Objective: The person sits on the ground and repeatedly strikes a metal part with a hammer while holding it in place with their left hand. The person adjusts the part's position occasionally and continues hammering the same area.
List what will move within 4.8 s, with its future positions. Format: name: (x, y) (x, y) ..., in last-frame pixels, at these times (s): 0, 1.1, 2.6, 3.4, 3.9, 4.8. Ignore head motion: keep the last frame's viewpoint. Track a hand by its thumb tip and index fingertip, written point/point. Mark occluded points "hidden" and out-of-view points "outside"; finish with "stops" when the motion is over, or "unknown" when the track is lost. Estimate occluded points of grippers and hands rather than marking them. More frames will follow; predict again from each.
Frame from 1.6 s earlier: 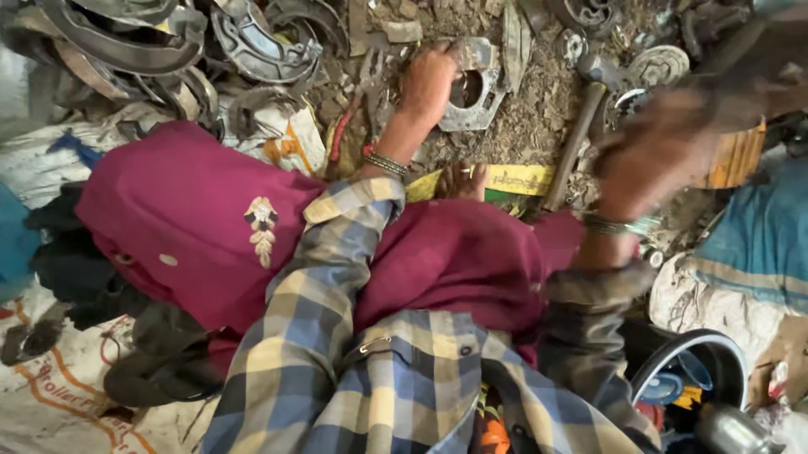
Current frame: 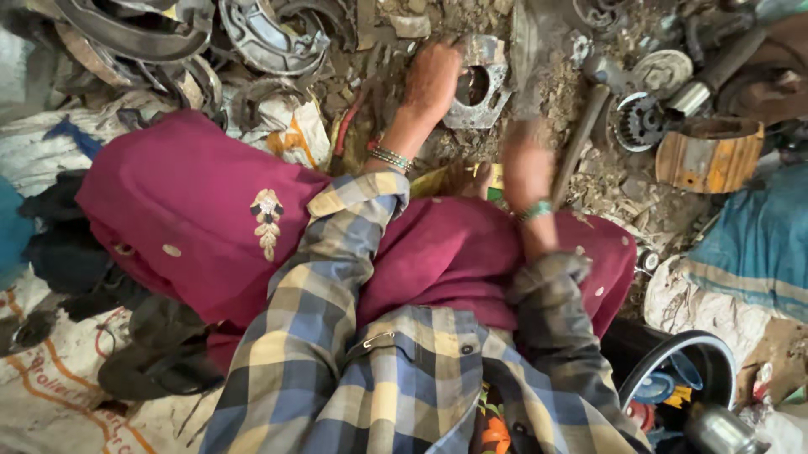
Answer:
long curved metal blade: (529, 61) (739, 112) (525, 74) (519, 89) (523, 96) (530, 96)
curved metal brake shoe: (462, 53) (457, 53) (447, 39) (413, 33) (423, 34) (475, 86)
left hand: (466, 53)/(458, 54) (464, 60)/(456, 50) (474, 67)/outside (432, 20)/outside (442, 25)/(422, 15) (490, 81)/(481, 76)
right hand: (529, 141)/(545, 134) (687, 117)/(708, 98) (479, 133)/(503, 130) (477, 139)/(502, 134) (514, 121)/(496, 149) (499, 160)/(508, 137)

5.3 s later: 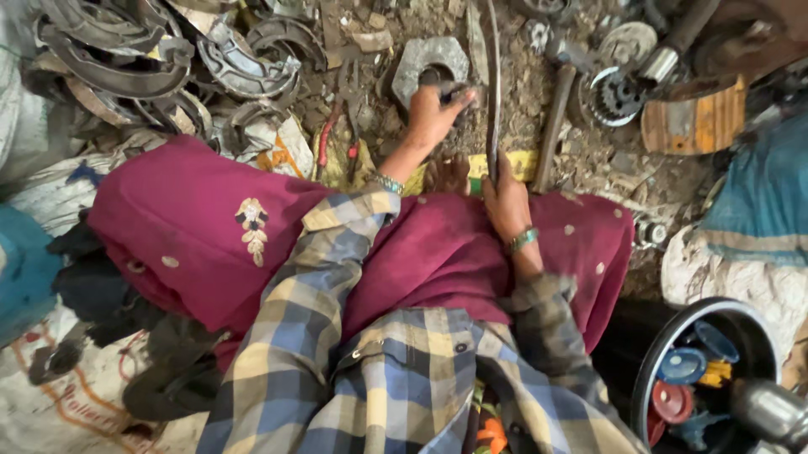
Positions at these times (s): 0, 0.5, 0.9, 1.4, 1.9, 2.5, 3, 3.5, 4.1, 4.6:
long curved metal blade: (495, 86) (529, 87) (723, 134) (635, 73) (547, 82) (550, 79) (512, 77) (502, 86) (502, 85) (697, 162)
right hand: (488, 169)/(507, 138) (517, 153)/(531, 139) (599, 153)/(622, 135) (546, 153)/(571, 138) (514, 149)/(534, 138) (519, 149)/(541, 137) (508, 159)/(524, 144) (516, 161)/(537, 140) (517, 153)/(534, 136) (581, 142)/(616, 137)

